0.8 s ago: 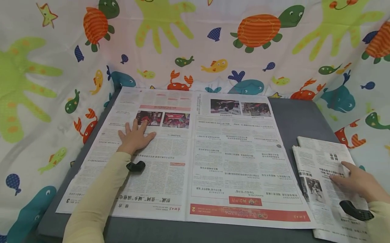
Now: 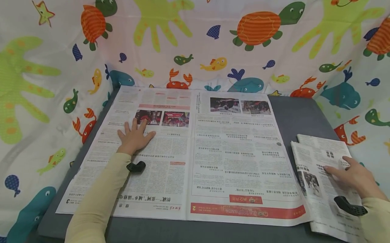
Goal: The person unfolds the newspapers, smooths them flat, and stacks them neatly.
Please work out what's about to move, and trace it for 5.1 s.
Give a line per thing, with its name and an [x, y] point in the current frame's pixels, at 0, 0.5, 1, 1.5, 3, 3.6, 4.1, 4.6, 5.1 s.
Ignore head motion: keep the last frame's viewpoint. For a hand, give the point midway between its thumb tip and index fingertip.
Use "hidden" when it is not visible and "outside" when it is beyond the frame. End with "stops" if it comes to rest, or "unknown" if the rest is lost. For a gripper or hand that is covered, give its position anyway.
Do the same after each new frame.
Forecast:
newspaper with colorful flower photos: [329, 189] [319, 185] [324, 185] [311, 166] [198, 142] stops
right hand: [337, 164] [303, 165] [309, 161] [296, 132] [220, 123] [215, 118] [177, 151] [173, 157] [176, 152]

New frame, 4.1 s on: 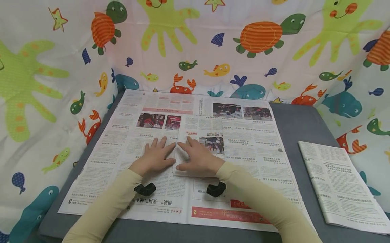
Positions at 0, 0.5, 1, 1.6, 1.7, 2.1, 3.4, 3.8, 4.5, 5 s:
newspaper with colorful flower photos: [200, 144] [200, 145] [200, 145] [202, 143] [207, 141] [224, 143] [222, 146] [222, 145] [220, 147] [212, 145]
left hand: [177, 150] [177, 151] [177, 151] [177, 151] [177, 151] [177, 152] [192, 148] [207, 154] [206, 157] [213, 168]
right hand: [179, 153] [175, 160] [178, 155] [213, 133] [226, 131] [252, 135] [247, 155] [227, 160] [228, 159] [224, 147]

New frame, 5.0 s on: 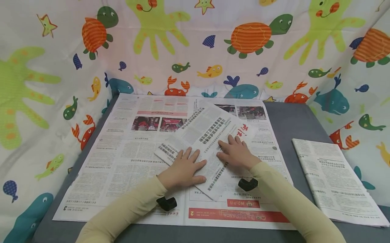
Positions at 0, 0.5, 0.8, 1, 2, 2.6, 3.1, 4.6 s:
newspaper with colorful flower photos: [207, 145] [200, 143] [200, 143] [200, 144] [202, 142] [202, 142] [202, 142] [200, 135]
right hand: [219, 147] [211, 139] [210, 138] [210, 138] [241, 152] stops

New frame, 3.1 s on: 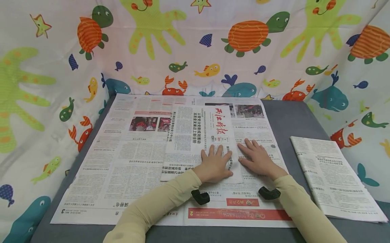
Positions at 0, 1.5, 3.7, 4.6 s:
newspaper with colorful flower photos: [200, 142] [198, 135] [178, 142] [178, 141]
left hand: [233, 161] [167, 120] unknown
right hand: [240, 151] [238, 149] [238, 145] [199, 161]

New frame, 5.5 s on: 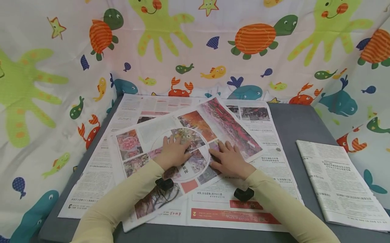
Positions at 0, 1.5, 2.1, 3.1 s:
newspaper with colorful flower photos: [186, 152] [198, 152] stops
right hand: [212, 155] [219, 150] [243, 149] [249, 150]

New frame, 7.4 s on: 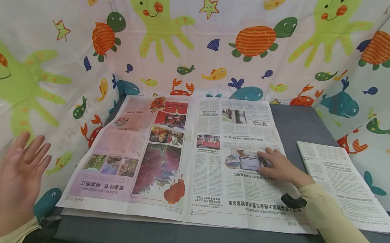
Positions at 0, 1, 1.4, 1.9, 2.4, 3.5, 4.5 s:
left hand: [41, 138] [194, 147] unknown
right hand: [257, 160] [199, 150] unknown

